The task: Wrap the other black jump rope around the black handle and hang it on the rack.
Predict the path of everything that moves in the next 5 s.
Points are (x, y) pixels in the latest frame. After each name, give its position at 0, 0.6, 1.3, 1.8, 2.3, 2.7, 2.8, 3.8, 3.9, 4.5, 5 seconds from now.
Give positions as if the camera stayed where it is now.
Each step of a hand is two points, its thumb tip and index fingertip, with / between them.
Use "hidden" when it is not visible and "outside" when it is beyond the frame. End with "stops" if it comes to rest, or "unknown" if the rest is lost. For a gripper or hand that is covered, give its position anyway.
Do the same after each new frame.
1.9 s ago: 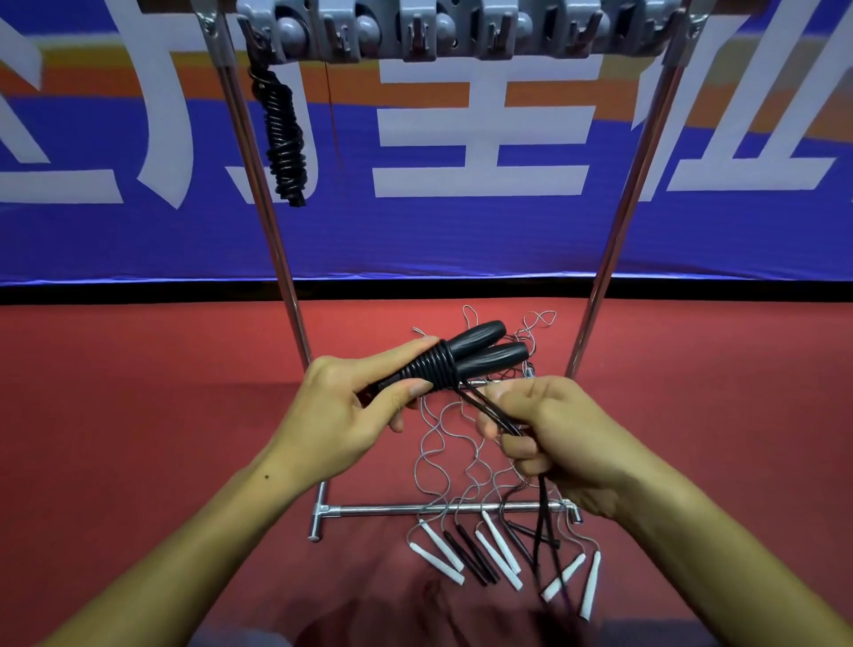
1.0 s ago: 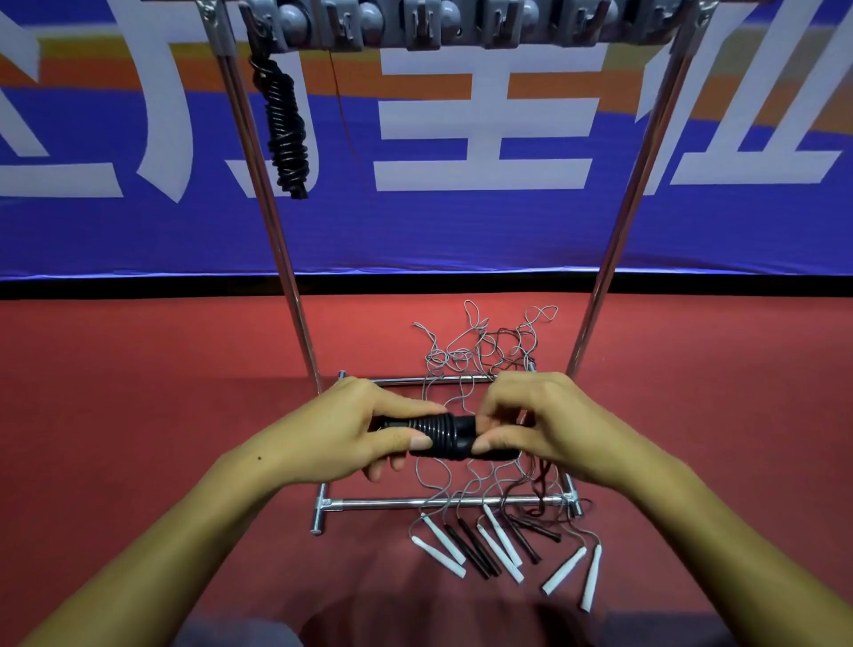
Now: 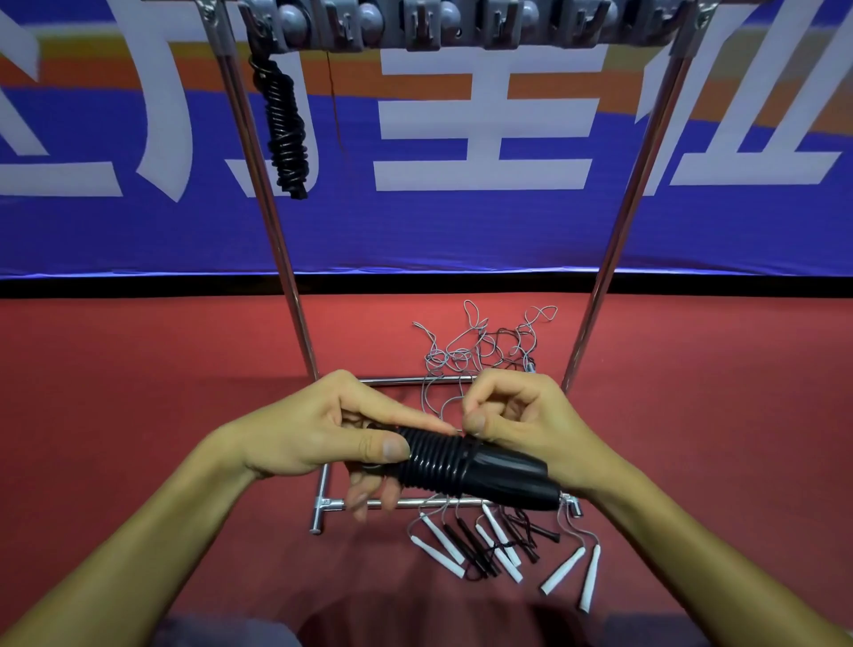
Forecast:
black jump rope with thick black handles: (461, 466) (452, 378) (465, 372) (459, 365) (452, 358) (440, 348) (437, 349) (450, 460) (459, 469) (476, 469) (457, 406)
left hand: (411, 446)/(455, 423) (398, 373)/(433, 352) (429, 386)/(446, 346) (416, 373)/(429, 337) (413, 364)/(426, 334) (403, 357)/(414, 328) (403, 353)/(411, 326) (420, 440)/(454, 426) (423, 449)/(458, 433) (421, 437)/(457, 421) (398, 382)/(436, 371)
right hand: (454, 419)/(473, 423) (468, 402)/(462, 392) (471, 377)/(490, 413) (461, 401)/(457, 389) (468, 389)/(446, 403) (475, 393)/(487, 392) (468, 402)/(484, 404) (479, 455)/(477, 439) (489, 460)/(492, 442) (496, 429)/(488, 429) (483, 414)/(476, 383)

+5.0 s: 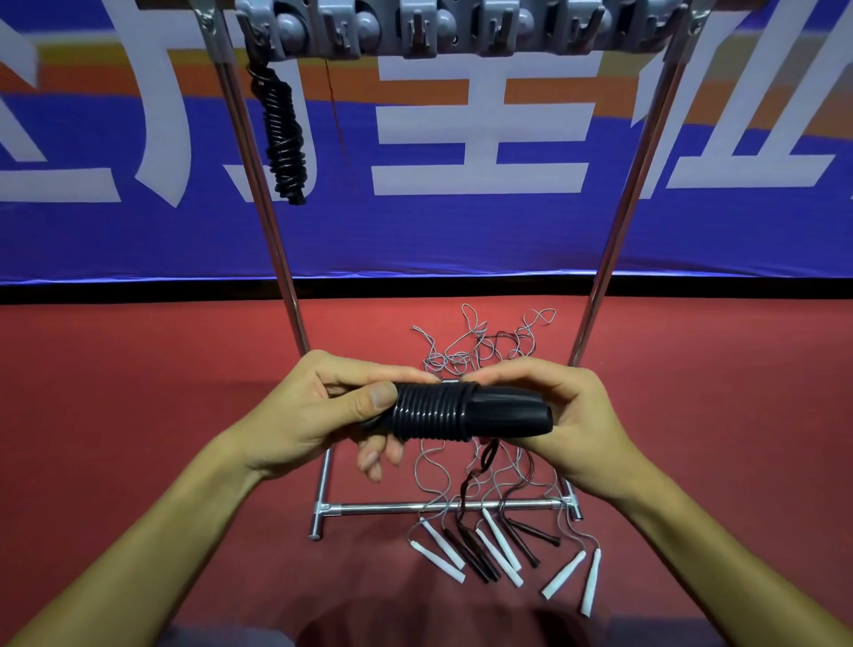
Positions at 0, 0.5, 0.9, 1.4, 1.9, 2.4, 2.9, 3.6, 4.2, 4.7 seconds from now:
black jump rope with thick black handles: (456, 411) (460, 377) (466, 385) (464, 381) (449, 348) (445, 372) (433, 389) (444, 465) (466, 485) (457, 441)
left hand: (397, 388)/(435, 376) (404, 367)/(427, 349) (424, 393)/(439, 359) (429, 396)/(449, 379) (409, 369)/(428, 348) (421, 378)/(429, 372) (405, 389)/(407, 396) (417, 455)/(415, 466) (409, 468)/(441, 476) (404, 416)/(437, 431)
right hand: (482, 419)/(474, 387) (488, 373)/(472, 377) (476, 382)/(477, 381) (479, 373)/(500, 407) (501, 380)/(500, 373) (488, 392)/(480, 419) (480, 410)/(495, 405) (474, 467)/(482, 459) (487, 449)/(501, 438) (504, 374)/(504, 402)

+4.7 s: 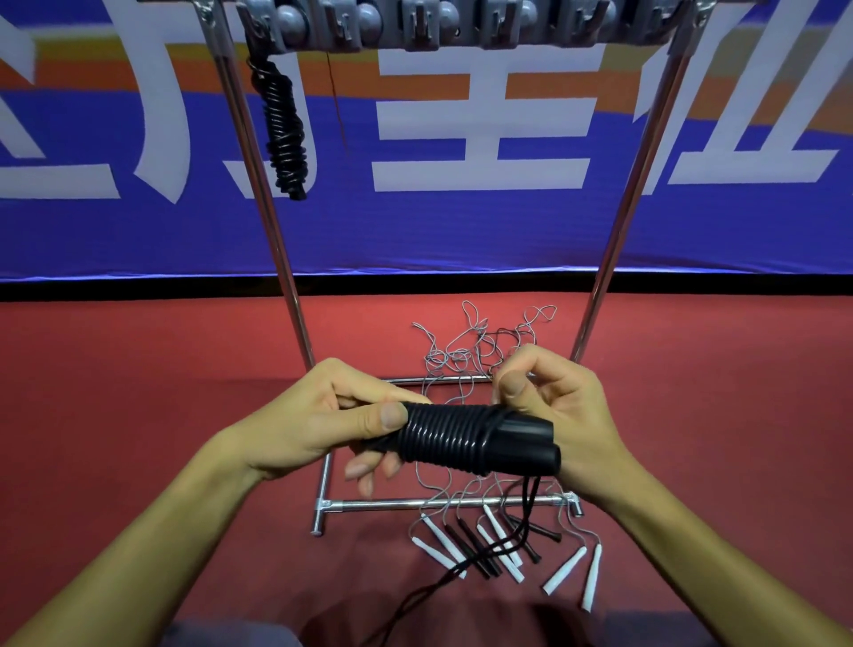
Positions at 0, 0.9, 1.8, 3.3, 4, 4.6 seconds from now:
black jump rope with thick black handles: (461, 438) (458, 399) (460, 370) (441, 359) (445, 399) (448, 463)
left hand: (408, 412)/(440, 427) (407, 385)/(440, 392) (408, 371)/(433, 363) (410, 362)/(423, 349) (427, 392)/(420, 402) (410, 435)/(418, 452)
right hand: (508, 370)/(508, 398) (507, 379)/(491, 372) (492, 377)/(488, 399) (489, 399)/(489, 408) (503, 413)/(517, 398) (488, 449)/(490, 436)

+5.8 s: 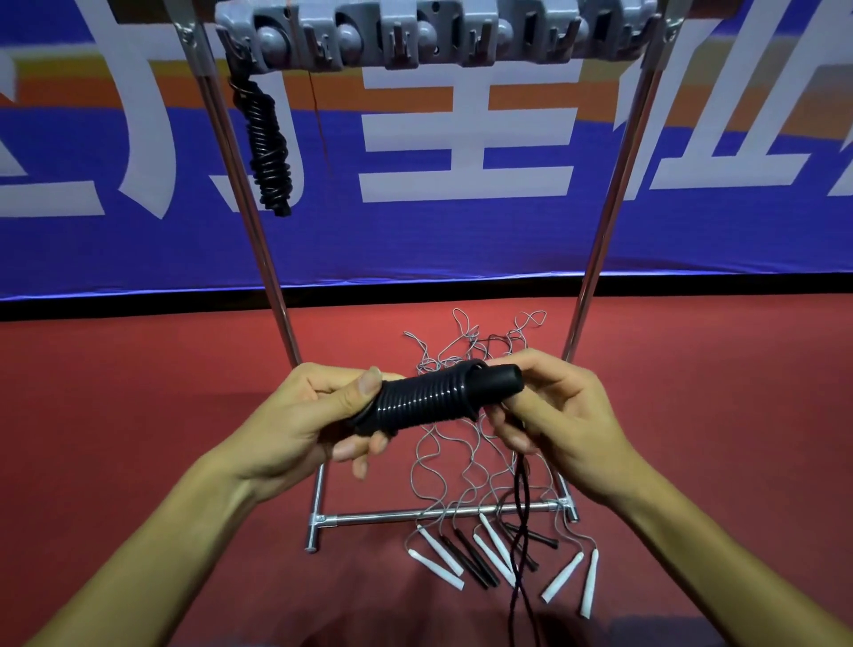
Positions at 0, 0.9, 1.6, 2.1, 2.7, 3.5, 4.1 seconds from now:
black jump rope with thick black handles: (433, 398) (454, 391) (428, 375) (433, 406) (434, 479) (476, 517) (470, 472)
left hand: (380, 377)/(417, 396) (415, 411)/(435, 387) (403, 404)/(410, 397) (415, 422)/(419, 406) (400, 488)/(401, 493) (415, 523)/(465, 495) (406, 480)/(453, 448)
right hand: (502, 381)/(482, 383) (488, 371)/(508, 404) (498, 384)/(496, 394) (500, 420)/(507, 397) (481, 485)/(490, 463) (509, 454)/(523, 465) (506, 381)/(533, 433)

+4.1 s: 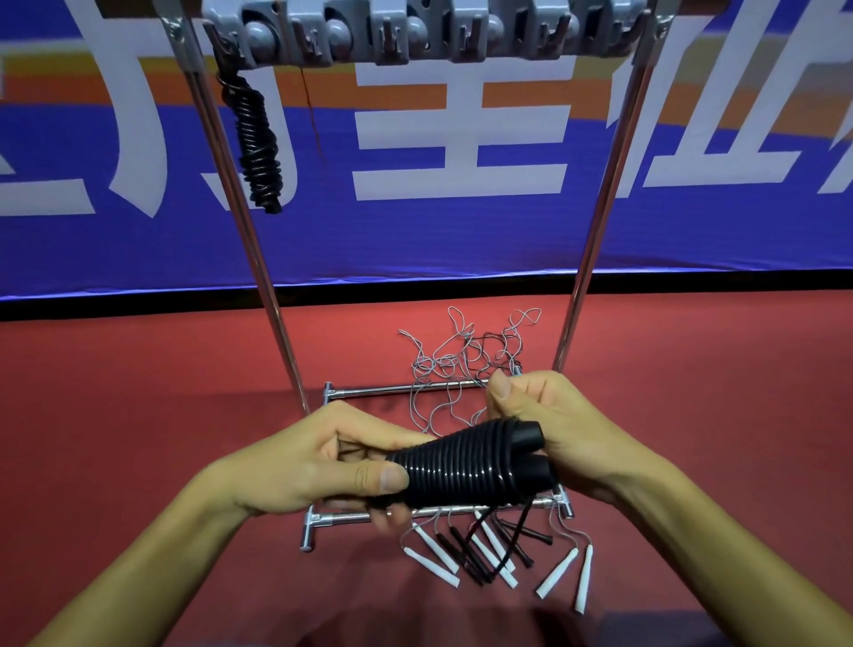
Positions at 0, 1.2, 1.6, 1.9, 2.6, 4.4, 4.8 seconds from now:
black jump rope with thick black handles: (461, 468) (449, 370) (440, 382) (425, 366) (422, 389) (493, 415) (460, 348)
left hand: (397, 477)/(444, 445) (409, 394)/(428, 371) (415, 398)/(432, 381) (397, 382)/(414, 375) (401, 393)/(398, 397) (449, 432)/(474, 468) (421, 366)/(463, 383)
right hand: (496, 377)/(524, 429) (487, 376)/(484, 381) (474, 374)/(481, 399) (475, 391)/(471, 395) (472, 410)/(460, 437) (502, 366)/(515, 383) (487, 369)/(472, 338)

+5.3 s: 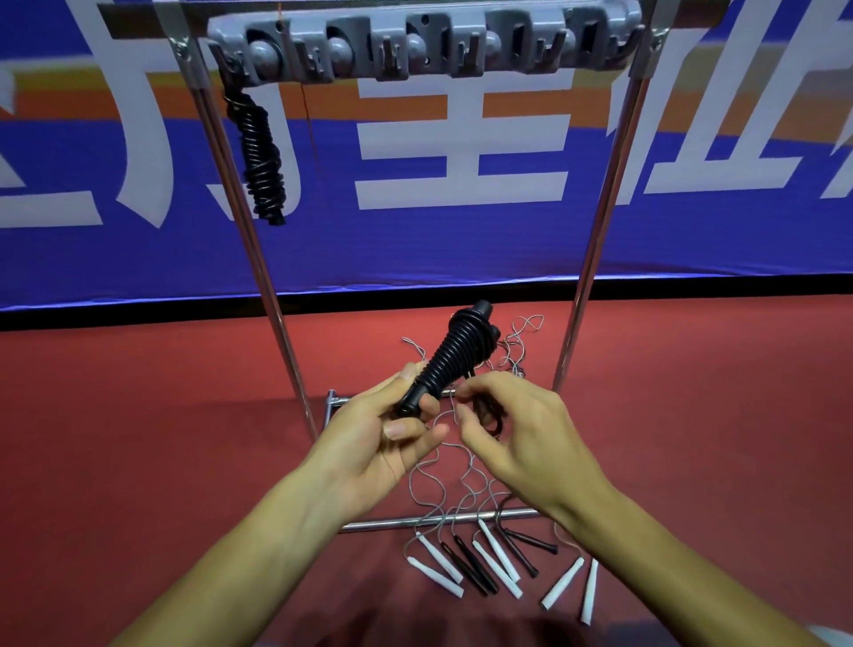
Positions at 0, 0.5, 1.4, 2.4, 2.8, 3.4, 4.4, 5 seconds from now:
black jump rope with thick black handles: (450, 358) (448, 373) (443, 428) (445, 401) (455, 414) (450, 417) (452, 429) (448, 436)
left hand: (416, 367)/(435, 370) (411, 379)/(410, 383) (408, 375)/(409, 404) (432, 383)/(428, 383) (440, 385)/(438, 383) (436, 392)/(426, 380) (429, 391)/(423, 379) (425, 382)/(429, 380)
right hand: (465, 410)/(461, 394) (470, 422)/(457, 398) (433, 444)/(442, 434) (450, 398)/(445, 403) (459, 398)/(452, 388) (450, 391)/(445, 356) (449, 385)/(442, 355) (446, 394)/(430, 368)

